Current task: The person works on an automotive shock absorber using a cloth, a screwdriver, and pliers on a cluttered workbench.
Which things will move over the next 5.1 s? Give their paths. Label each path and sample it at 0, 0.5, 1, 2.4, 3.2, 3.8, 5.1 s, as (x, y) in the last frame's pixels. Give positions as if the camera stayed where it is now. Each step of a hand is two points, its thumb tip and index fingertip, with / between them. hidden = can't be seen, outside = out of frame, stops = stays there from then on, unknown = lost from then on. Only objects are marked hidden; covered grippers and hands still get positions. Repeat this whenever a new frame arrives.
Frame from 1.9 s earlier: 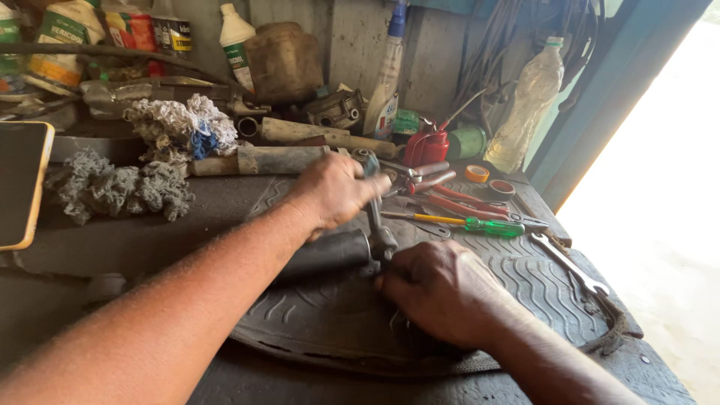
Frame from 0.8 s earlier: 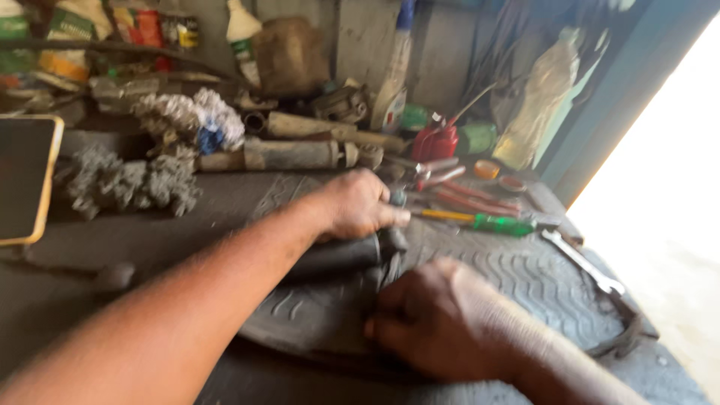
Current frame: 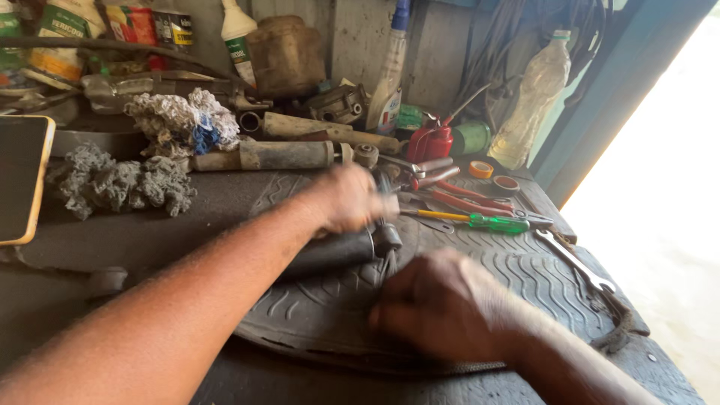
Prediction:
dark grey cloth: (389, 264) (386, 272) (385, 271) (385, 272) (372, 211) (387, 272) (382, 243)
left hand: (400, 207)/(378, 210) (397, 218)/(371, 219) (399, 216)/(378, 216) (394, 223)/(368, 217) (385, 182)/(361, 196) (398, 226)/(373, 217) (394, 214)/(372, 213)
right hand: (381, 320)/(394, 318) (369, 331)/(395, 336) (367, 329)/(389, 328) (365, 334)/(390, 332) (375, 292)/(390, 299) (369, 328)/(400, 335) (378, 269)/(402, 245)

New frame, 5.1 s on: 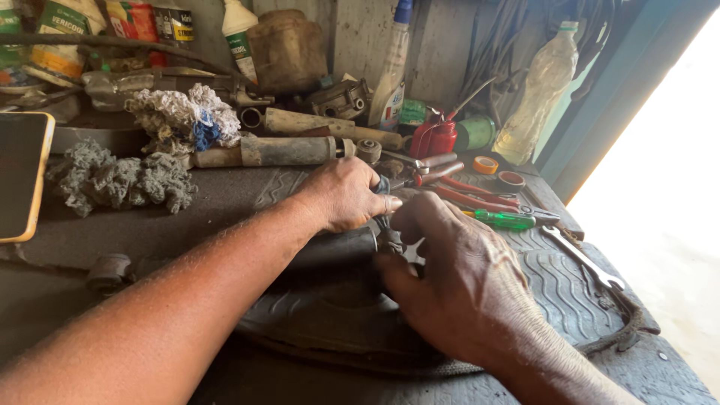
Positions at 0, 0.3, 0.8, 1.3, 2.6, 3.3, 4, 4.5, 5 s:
dark grey cloth: (388, 236) (393, 250) (376, 197) (388, 215) (405, 254) (396, 275) (400, 271) (396, 268) (399, 258)
left hand: (400, 206)/(378, 206) (403, 206)/(375, 205) (389, 167)/(366, 174) (407, 201)/(388, 210) (388, 209)/(360, 205) (393, 226)/(379, 218) (390, 222)/(372, 209) (384, 224)/(368, 212) (381, 212)/(359, 204)
right hand: (384, 263)/(409, 238) (402, 269)/(406, 230) (412, 272)/(389, 255) (384, 292)/(411, 295) (394, 273)/(406, 255) (412, 295)/(406, 282) (393, 294)/(400, 288) (392, 287)/(401, 277) (391, 275)/(400, 266)

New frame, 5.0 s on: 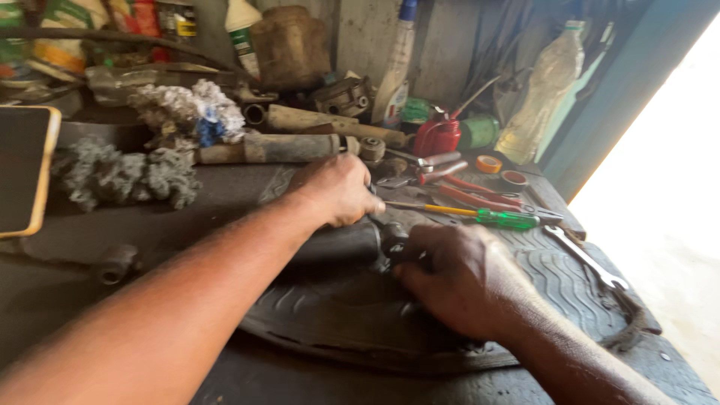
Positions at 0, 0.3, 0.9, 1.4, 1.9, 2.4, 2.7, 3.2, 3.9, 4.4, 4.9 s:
dark grey cloth: (405, 258) (387, 296) (402, 270) (396, 207) (397, 207) (394, 207) (397, 275) (395, 266) (398, 273) (397, 288) (398, 295)
left hand: (387, 212)/(365, 203) (398, 222)/(381, 213) (410, 190)/(388, 192) (417, 179)/(401, 184) (416, 170)/(401, 178) (408, 173)/(393, 183) (409, 200)/(388, 198) (402, 185)/(389, 191) (410, 196)/(389, 196) (410, 208)/(386, 207) (409, 212)/(389, 208)
right hand: (397, 274)/(406, 264) (385, 313)/(387, 302) (394, 290)/(401, 278) (399, 281)/(407, 270) (403, 275)/(410, 265) (402, 280)/(407, 267) (391, 296)/(404, 288) (389, 283)/(398, 274) (393, 296)/(398, 286) (390, 309)/(397, 300) (392, 313)/(400, 308)

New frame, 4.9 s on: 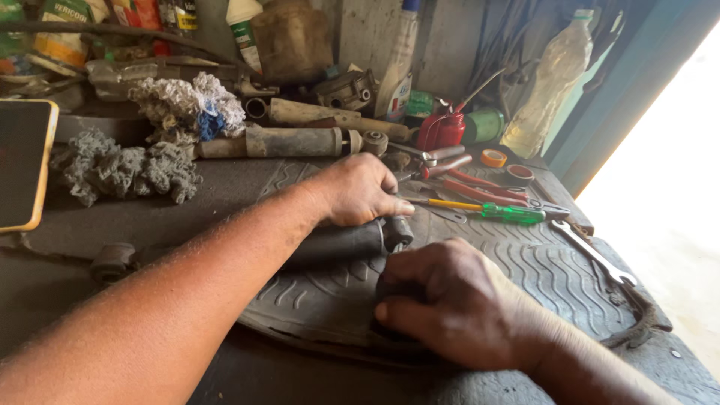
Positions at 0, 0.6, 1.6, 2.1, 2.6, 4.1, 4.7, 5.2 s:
dark grey cloth: (398, 292) (401, 268) (402, 260) (409, 261) (410, 262) (393, 278) (391, 299) (392, 291)
left hand: (409, 208)/(389, 203) (413, 187)/(392, 195) (408, 173)/(387, 187) (410, 163)/(389, 178) (409, 167)/(382, 188) (404, 182)/(387, 197) (405, 209)/(383, 211) (403, 202)/(383, 206)
right hand: (392, 312)/(400, 307) (393, 289)/(396, 277) (391, 276)/(403, 267) (396, 275)/(402, 261) (396, 277)/(404, 267) (387, 293)/(391, 282) (389, 317)/(394, 313) (393, 305)/(395, 300)

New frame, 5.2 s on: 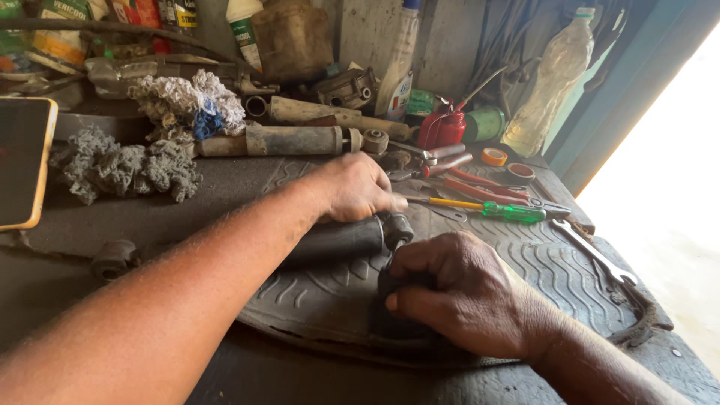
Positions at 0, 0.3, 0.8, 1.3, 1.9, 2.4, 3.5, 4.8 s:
dark grey cloth: (395, 288) (400, 265) (405, 270) (396, 292) (391, 283) (402, 266) (399, 290) (401, 275)
left hand: (406, 200)/(385, 203) (410, 186)/(391, 198) (404, 169)/(382, 180) (410, 199)/(388, 200) (413, 185)/(391, 191) (409, 160)/(391, 176) (410, 190)/(390, 192) (408, 173)/(388, 185)
right hand: (397, 303)/(399, 298) (403, 275)/(394, 266) (408, 287)/(401, 275) (405, 315)/(396, 305) (404, 297)/(396, 283) (410, 279)/(401, 265) (405, 308)/(388, 297) (409, 291)/(396, 278)

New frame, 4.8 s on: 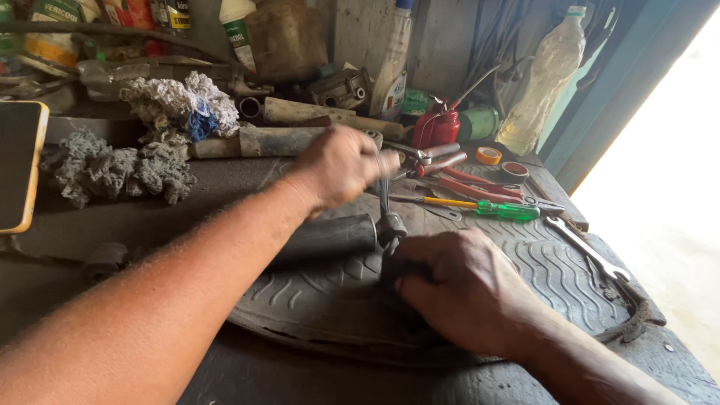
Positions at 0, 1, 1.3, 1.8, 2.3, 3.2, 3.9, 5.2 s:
black shock absorber: (321, 239) (320, 238) (320, 238) (321, 240) (325, 251) (318, 260) (331, 271) (331, 275)
dark grey cloth: (396, 271) (476, 216) (383, 197) (380, 204) (387, 215) (379, 219) (441, 246) (554, 231)
left hand: (402, 170)/(382, 182) (400, 182)/(379, 191) (381, 167)/(378, 170) (386, 177)/(382, 176) (381, 182)/(378, 178) (370, 168)/(372, 165) (426, 284)/(425, 209) (403, 315)/(387, 260)
right hand: (403, 286)/(391, 274) (505, 189)/(495, 174) (412, 248)/(389, 202) (395, 243)/(380, 215) (408, 226)/(417, 225) (396, 257)/(397, 247) (469, 247)/(463, 237) (553, 175)/(531, 175)

